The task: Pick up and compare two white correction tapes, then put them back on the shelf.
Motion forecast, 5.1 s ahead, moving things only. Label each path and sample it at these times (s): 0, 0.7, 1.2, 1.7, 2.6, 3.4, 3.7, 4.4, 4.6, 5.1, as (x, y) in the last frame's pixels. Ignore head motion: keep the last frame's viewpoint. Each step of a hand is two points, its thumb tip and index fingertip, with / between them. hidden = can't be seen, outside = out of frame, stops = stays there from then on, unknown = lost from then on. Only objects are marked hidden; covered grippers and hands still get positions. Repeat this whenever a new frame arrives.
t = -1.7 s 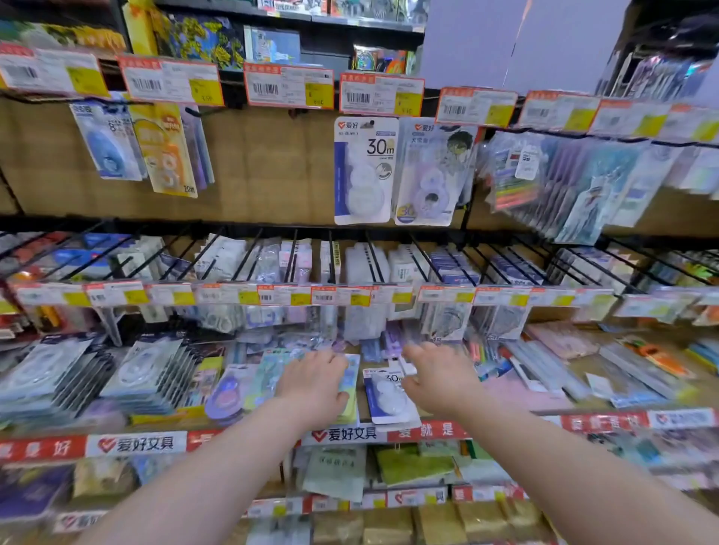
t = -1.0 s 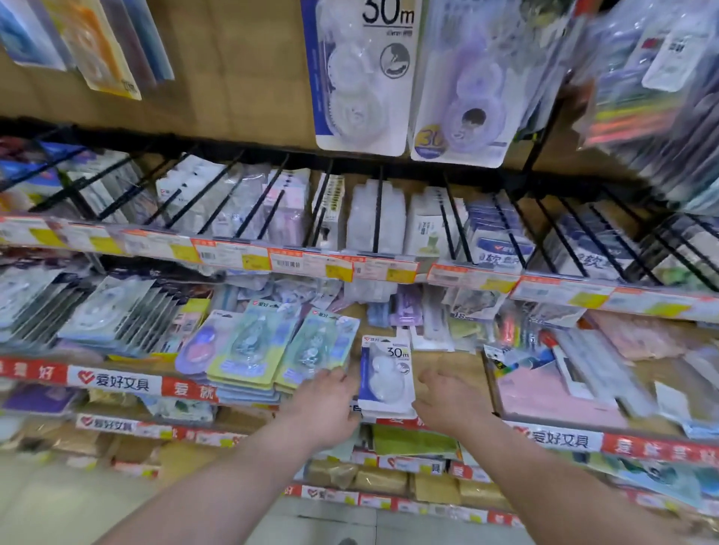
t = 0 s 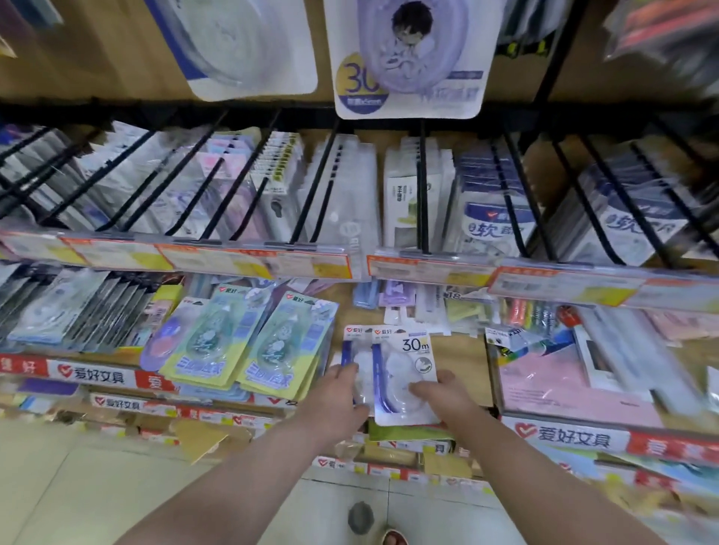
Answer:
white 30m correction tape pack: (404, 376) (433, 381) (418, 378) (339, 407) (134, 450) outside outside outside outside outside
white 30m correction tape pack: (358, 365) (372, 368) (357, 373) (274, 387) (78, 393) outside outside outside (3, 73) (45, 67)
left hand: (366, 402)/(358, 369) (375, 378)/(365, 371) (363, 391)/(355, 377) (281, 409)/(277, 382) (81, 421)/(69, 395) outside outside outside outside (46, 118)/(15, 64)
right hand: (408, 388)/(418, 379) (442, 395)/(448, 381) (433, 396)/(432, 381) (358, 425)/(370, 402) (209, 467)/(226, 429) (131, 155)/(143, 109) (47, 41)/outside outside outside (82, 75)/(134, 64)

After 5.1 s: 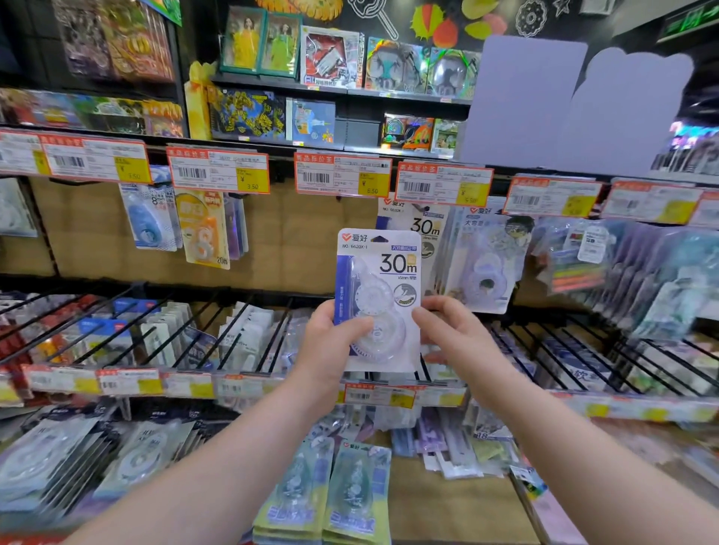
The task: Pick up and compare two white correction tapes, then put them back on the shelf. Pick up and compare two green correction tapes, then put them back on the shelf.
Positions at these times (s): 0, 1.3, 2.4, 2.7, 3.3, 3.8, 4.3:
white 30m correction tape pack: (377, 300) (417, 264) (413, 250) stops
left hand: (371, 318)/(370, 299) (404, 278)/(390, 262) (370, 342)/(368, 314) (338, 386)/(338, 357) (266, 508)/(273, 468) (279, 506)/(276, 478) (300, 484)/(282, 476)
right hand: (409, 307)/(410, 300) (429, 283)/(436, 267) (399, 337)/(404, 304) (365, 383)/(368, 351) (349, 508)/(356, 470) (368, 507)/(373, 483) (355, 494)/(379, 474)

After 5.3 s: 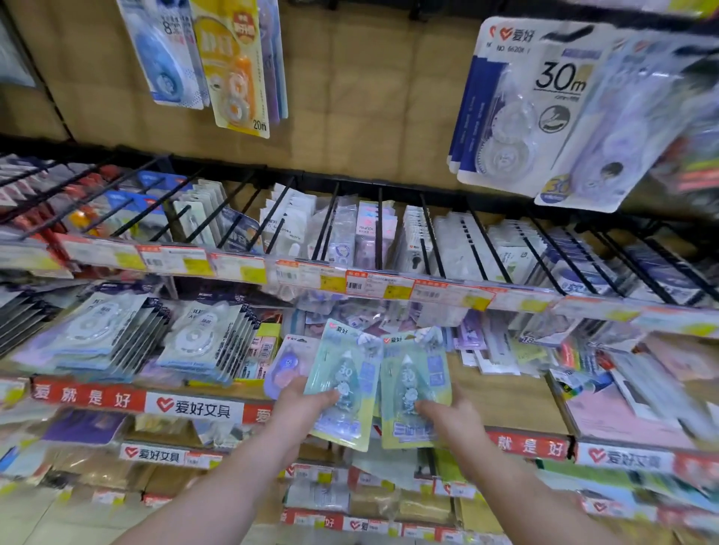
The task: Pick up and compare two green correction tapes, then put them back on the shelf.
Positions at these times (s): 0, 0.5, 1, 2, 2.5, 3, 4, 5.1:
green correction tape pack: (415, 385) (417, 420) (395, 374) (443, 123) (432, 119) outside hidden hidden
green correction tape pack: (343, 383) (324, 410) (292, 360) (305, 167) (317, 167) (380, 151) (420, 112) (420, 123)
left hand: (340, 390)/(329, 371) (313, 424)/(314, 403) (280, 379)/(281, 366) (286, 190)/(285, 175) (298, 190)/(299, 174) (359, 184)/(358, 165) (403, 129)/(379, 107) (355, 302)/(351, 262)
right hand: (420, 406)/(427, 384) (424, 437)/(434, 418) (401, 394)/(413, 368) (439, 162)/(464, 137) (426, 143)/(449, 140) (389, 209)/(395, 188) (424, 161)/(429, 148) (386, 293)/(390, 252)

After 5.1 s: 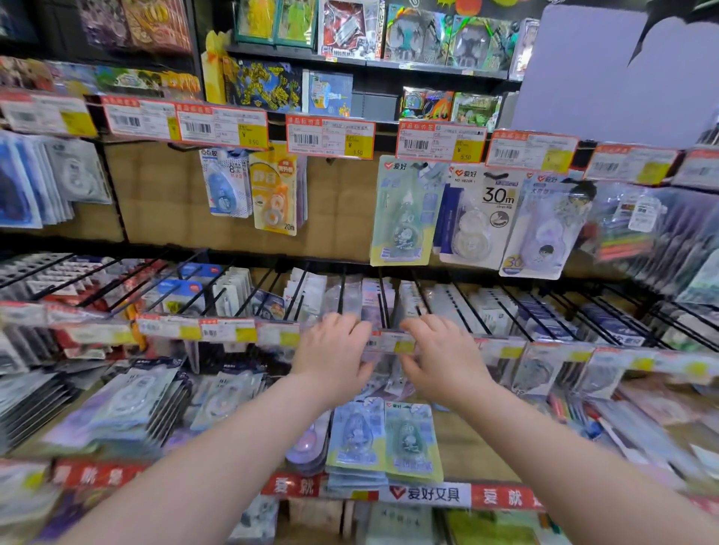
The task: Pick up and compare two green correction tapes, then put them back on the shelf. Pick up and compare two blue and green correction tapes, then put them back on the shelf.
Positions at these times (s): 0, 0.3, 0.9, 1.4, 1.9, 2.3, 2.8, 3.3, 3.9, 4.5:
green correction tape pack: (411, 440) (411, 440) (411, 440) (411, 440) (409, 437) (410, 434) (420, 427) (430, 428) (405, 449) (410, 355)
blue correction tape pack: (357, 434) (357, 434) (357, 434) (357, 434) (361, 432) (363, 430) (366, 431) (362, 430) (327, 444) (328, 359)
left hand: (375, 354)/(369, 323) (358, 422)/(353, 387) (353, 458)/(345, 431) (360, 451)/(342, 428) (362, 438)/(331, 435) (369, 438)/(352, 438) (368, 440)/(356, 433) (362, 448)/(359, 432) (320, 465)/(318, 444) (322, 385)/(321, 369)
right hand: (399, 344)/(398, 314) (404, 416)/(402, 384) (431, 463)/(426, 437) (429, 457)/(428, 436) (417, 443)/(431, 436) (412, 441)/(424, 442) (425, 435)/(430, 429) (436, 442)/(440, 430) (407, 472)/(416, 454) (409, 377)/(421, 356)

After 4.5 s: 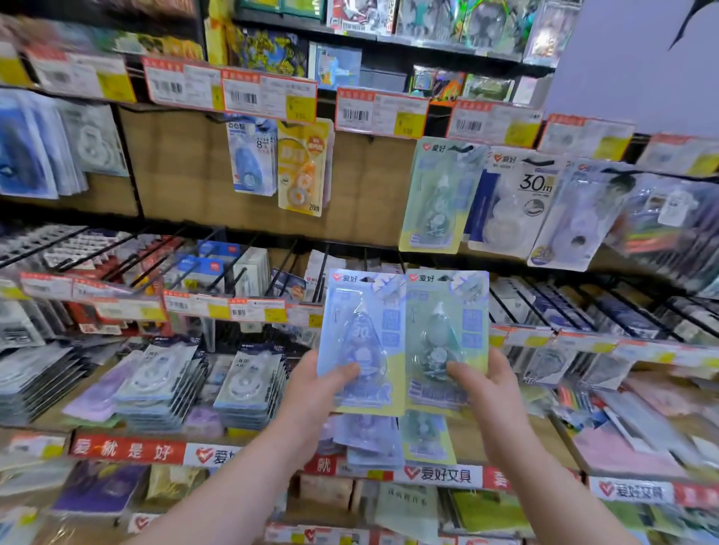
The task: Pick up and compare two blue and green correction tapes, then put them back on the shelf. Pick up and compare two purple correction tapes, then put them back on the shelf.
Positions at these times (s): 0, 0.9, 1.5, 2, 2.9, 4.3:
green correction tape pack: (446, 340) (463, 213) (450, 200) hidden hidden hidden
blue correction tape pack: (362, 342) (376, 252) (385, 243) (448, 224) (450, 199) (439, 225)
left hand: (357, 367)/(355, 351) (372, 275)/(367, 260) (379, 267)/(373, 252) (437, 255)/(432, 236) (439, 210)/(426, 205) (407, 332)/(399, 315)
right hand: (445, 362)/(454, 341) (464, 231)/(472, 213) (456, 233)/(476, 220) (446, 262)/(451, 242) (453, 219)/(455, 212) (418, 326)/(420, 308)

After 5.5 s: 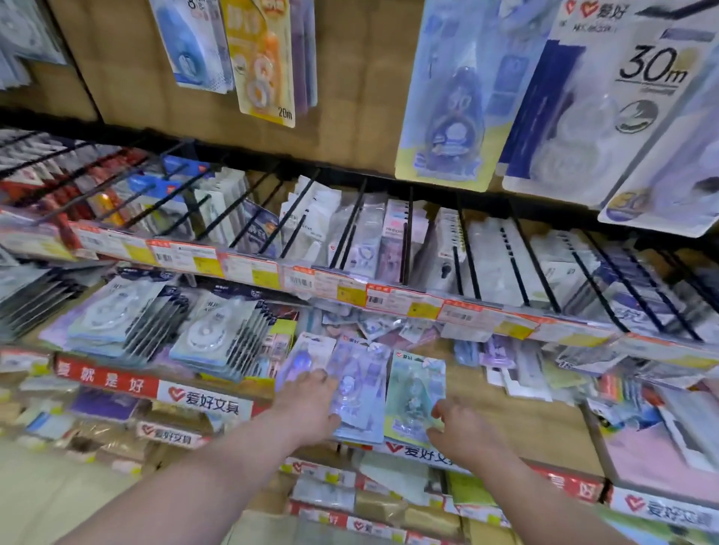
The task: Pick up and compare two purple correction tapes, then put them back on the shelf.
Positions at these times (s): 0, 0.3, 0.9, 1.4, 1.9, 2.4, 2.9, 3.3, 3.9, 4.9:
green correction tape pack: (415, 398) (415, 398) (417, 395) (428, 403) (432, 404) (415, 416) (388, 428) (374, 406) (426, 290) (479, 105)
purple correction tape pack: (355, 381) (355, 381) (360, 377) (372, 389) (368, 388) (344, 400) (301, 407) (270, 389) (294, 282) (314, 171)
left hand: (340, 409)/(334, 381) (345, 409)/(340, 384) (358, 395)/(343, 364) (372, 397)/(356, 379) (363, 398)/(354, 394) (335, 414)/(337, 399) (291, 428)/(296, 412) (253, 412)/(258, 394) (277, 304)/(278, 292) (295, 206)/(303, 189)
right hand: (429, 425)/(432, 409) (424, 420)/(433, 399) (412, 408)/(442, 388) (420, 422)/(446, 406) (429, 423)/(447, 408) (417, 434)/(433, 413) (394, 448)/(419, 418) (385, 430)/(415, 386) (434, 321)/(467, 273) (477, 137)/(512, 96)

